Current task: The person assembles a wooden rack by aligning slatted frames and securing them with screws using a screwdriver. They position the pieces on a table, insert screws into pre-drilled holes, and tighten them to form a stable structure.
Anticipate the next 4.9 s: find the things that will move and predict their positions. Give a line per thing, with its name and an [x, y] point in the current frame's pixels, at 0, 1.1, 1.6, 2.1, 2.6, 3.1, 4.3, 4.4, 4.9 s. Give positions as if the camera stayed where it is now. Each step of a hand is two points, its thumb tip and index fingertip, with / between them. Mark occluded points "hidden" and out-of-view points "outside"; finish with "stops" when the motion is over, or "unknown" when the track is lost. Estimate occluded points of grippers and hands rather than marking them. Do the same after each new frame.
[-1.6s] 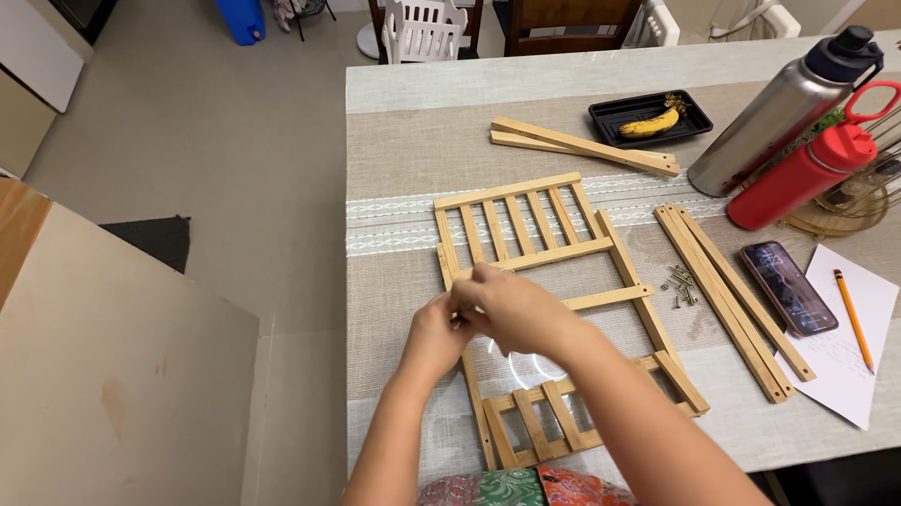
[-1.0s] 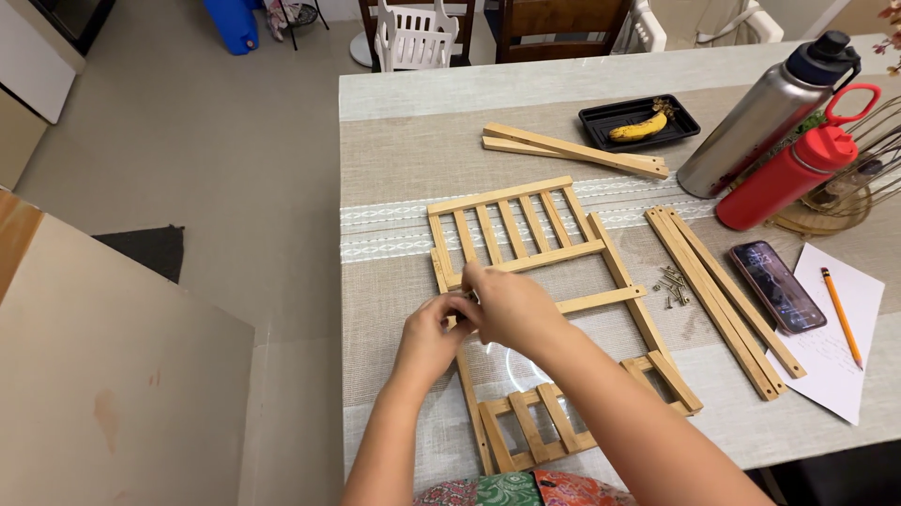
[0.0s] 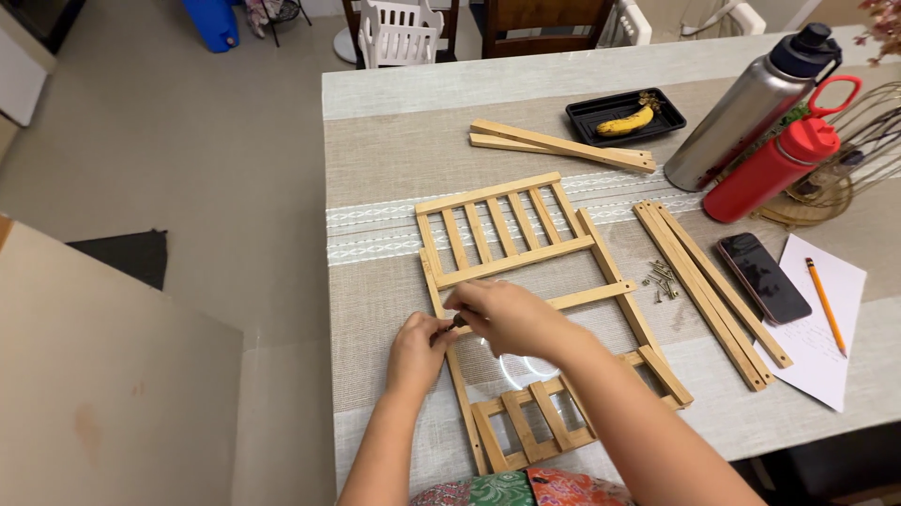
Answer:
black-handled screwdriver: [453, 323] [538, 330] stops
left hand: [455, 333]/[447, 324] [435, 330]/[444, 325] [436, 338]/[433, 329] [435, 335]/[440, 332] [440, 330]/[441, 328] [450, 334]/[428, 329] [436, 334]/[440, 331] stops
right hand: [457, 318]/[448, 302] [473, 348]/[458, 313] [482, 353]/[461, 317] [484, 354]/[462, 317] [485, 356]/[464, 316] [487, 359]/[463, 318] stops

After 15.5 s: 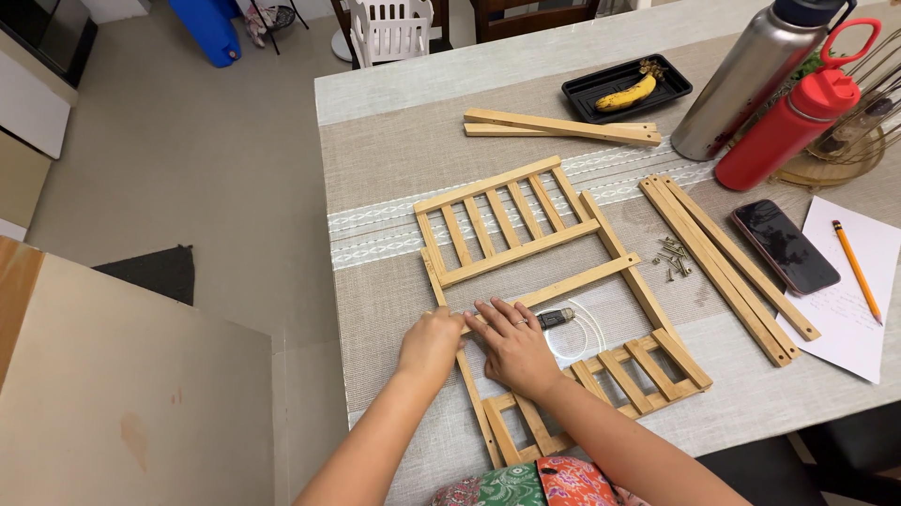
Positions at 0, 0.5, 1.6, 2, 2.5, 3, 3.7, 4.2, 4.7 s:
small metal screw: hidden hidden hidden hidden hidden hidden [498, 321] [702, 266] hidden
left hand: [458, 344]/[457, 329] [452, 337]/[455, 331] [451, 337]/[456, 331] [451, 337]/[457, 333] [463, 340]/[452, 335] [465, 337]/[463, 328] [495, 328]/[490, 325] [533, 338]/[530, 326] [501, 322]/[500, 315]
right hand: [496, 350]/[469, 314] [496, 351]/[468, 314] [496, 353]/[468, 315] [497, 352]/[469, 315] [497, 351]/[468, 315] [494, 352]/[468, 316] [506, 331]/[506, 323] [701, 269]/[704, 267] [646, 258]/[644, 248]

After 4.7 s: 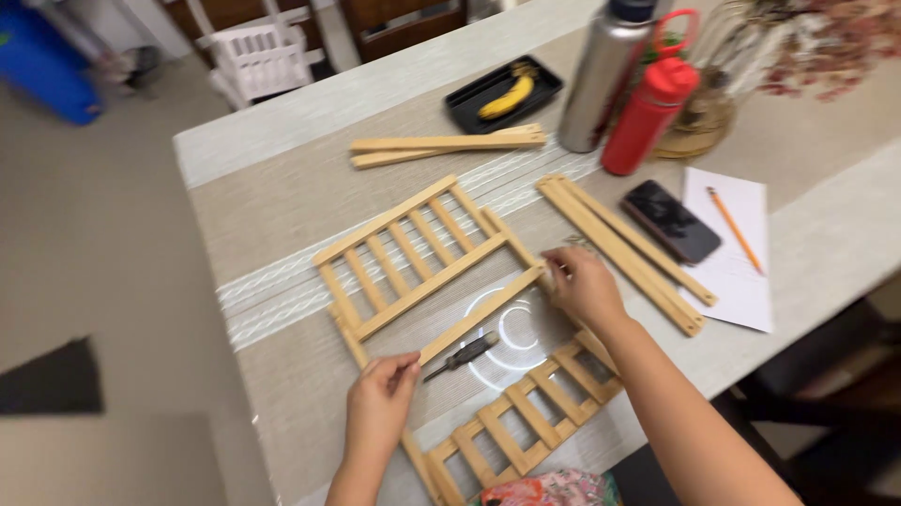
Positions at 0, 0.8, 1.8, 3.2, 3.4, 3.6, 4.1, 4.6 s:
wooden slatted rack frame: [462, 320] [462, 320] [462, 320] [462, 320] [462, 334] stops
wooden slat with end holes: [472, 318] [518, 274] [615, 239] [627, 240] stops
left hand: [415, 366]/[414, 357] [394, 383]/[398, 370] [409, 384]/[415, 369] outside/[422, 427] outside/[430, 432] [439, 482]/[420, 449] [402, 425]/[382, 403] [404, 427]/[379, 404]
right hand: [550, 267]/[547, 257] [518, 285]/[509, 265] [601, 243]/[609, 218] [585, 424]/[534, 384] [584, 427]/[531, 384] [567, 409]/[533, 381] [531, 374]/[509, 346] [520, 317]/[507, 299]

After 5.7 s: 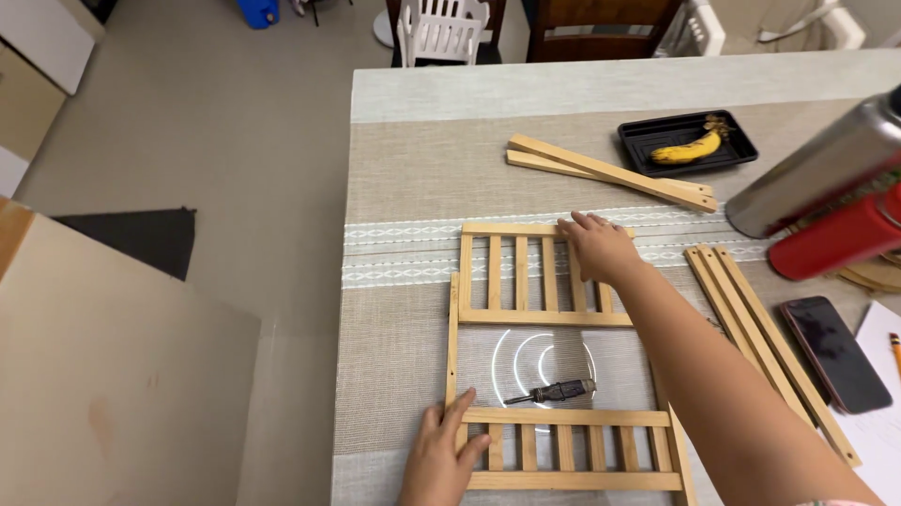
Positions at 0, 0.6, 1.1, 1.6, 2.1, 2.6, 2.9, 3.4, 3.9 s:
wooden slatted rack frame: [558, 351] [553, 360] [563, 402] [562, 408] [487, 357] [460, 363] [506, 381] [567, 404] [579, 419]
black-handled screwdriver: [556, 391] [556, 391] [556, 391] [556, 391] [568, 402] [580, 414] [735, 431] [794, 316] [622, 272]
left hand: [486, 437]/[469, 388] [472, 429]/[443, 386] [461, 399]/[441, 383] [492, 422]/[445, 390] [420, 442]/[372, 319] [460, 463]/[430, 286] [502, 493]/[505, 324] outside/[569, 351] [508, 505]/[453, 433]
right hand: [585, 271]/[563, 220] [583, 261]/[580, 229] [602, 447]/[589, 409] [607, 451]/[594, 415] [676, 404]/[684, 364] [585, 430]/[582, 402] [745, 455]/[727, 412] [833, 322]/[827, 273] [676, 211]/[631, 229]

